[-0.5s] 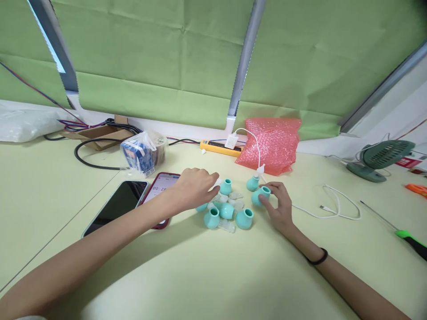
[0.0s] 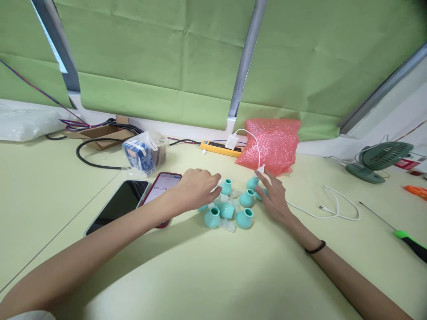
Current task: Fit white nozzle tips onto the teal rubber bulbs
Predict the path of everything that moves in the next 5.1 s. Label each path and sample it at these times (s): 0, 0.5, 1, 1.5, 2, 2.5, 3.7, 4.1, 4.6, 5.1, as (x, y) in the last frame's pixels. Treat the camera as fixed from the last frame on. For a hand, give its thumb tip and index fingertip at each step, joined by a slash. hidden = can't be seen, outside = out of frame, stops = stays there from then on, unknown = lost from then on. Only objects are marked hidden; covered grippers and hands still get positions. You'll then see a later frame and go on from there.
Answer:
teal rubber bulb with nozzle: (253, 183) (267, 179) (261, 242) (251, 256) (251, 261) (251, 243) (253, 240) (251, 244) (250, 246) (252, 243)
translucent white nozzle tip: (261, 170) (282, 169) (253, 237) (241, 251) (236, 248) (235, 235) hidden hidden hidden hidden
left hand: (220, 188)/(212, 186) (221, 186)/(211, 185) (259, 228)/(236, 222) (254, 237)/(227, 241) (245, 204)/(226, 206) (241, 236)/(240, 231) (239, 237)/(232, 245) (219, 239)/(225, 245) (222, 233)/(225, 241) (232, 239)/(231, 247)
right hand: (256, 188)/(256, 173) (265, 188)/(275, 171) (252, 246)/(241, 249) (246, 257)/(240, 262) (244, 257)/(238, 253) (240, 242)/(241, 233) (240, 238)/(244, 226) (239, 242)/(239, 231) (238, 244)/(240, 234) (240, 242)/(242, 232)

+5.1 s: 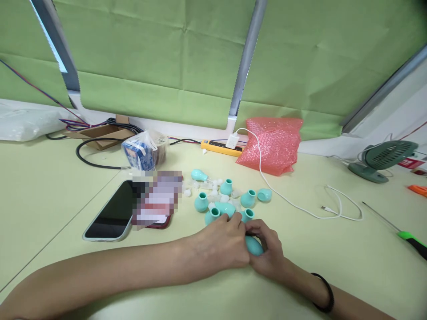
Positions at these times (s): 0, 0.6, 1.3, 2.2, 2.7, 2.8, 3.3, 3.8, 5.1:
teal rubber bulb with nozzle: (253, 245) (253, 242) (252, 243) (249, 244) (250, 250) (247, 251) (246, 252) (249, 247) (248, 256)
left hand: (233, 241)/(232, 249) (227, 236)/(227, 246) (231, 237)/(228, 246) (223, 245)/(222, 252) (226, 239)/(224, 246) (224, 241)/(220, 245) (221, 246)/(214, 248) (227, 238)/(223, 241) (234, 220)/(220, 213)
right hand: (241, 244)/(243, 234) (240, 240)/(245, 229) (237, 243)/(245, 230) (233, 248)/(245, 233) (236, 250)/(242, 242) (235, 251)/(241, 243) (235, 254)/(241, 245) (236, 246)/(244, 239) (237, 260)/(239, 248)

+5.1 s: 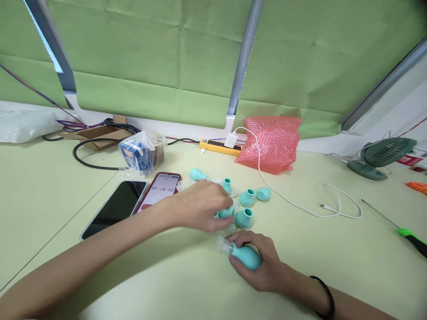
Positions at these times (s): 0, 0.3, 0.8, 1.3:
teal rubber bulb with nozzle: (247, 257) (254, 261) (245, 262) (245, 280)
left hand: (232, 221)/(218, 214) (226, 250)/(225, 256) (207, 260)/(211, 272) (212, 275)/(208, 286)
right hand: (236, 260)/(237, 248) (242, 264)/(246, 255) (231, 263)/(234, 264) (234, 292)/(228, 290)

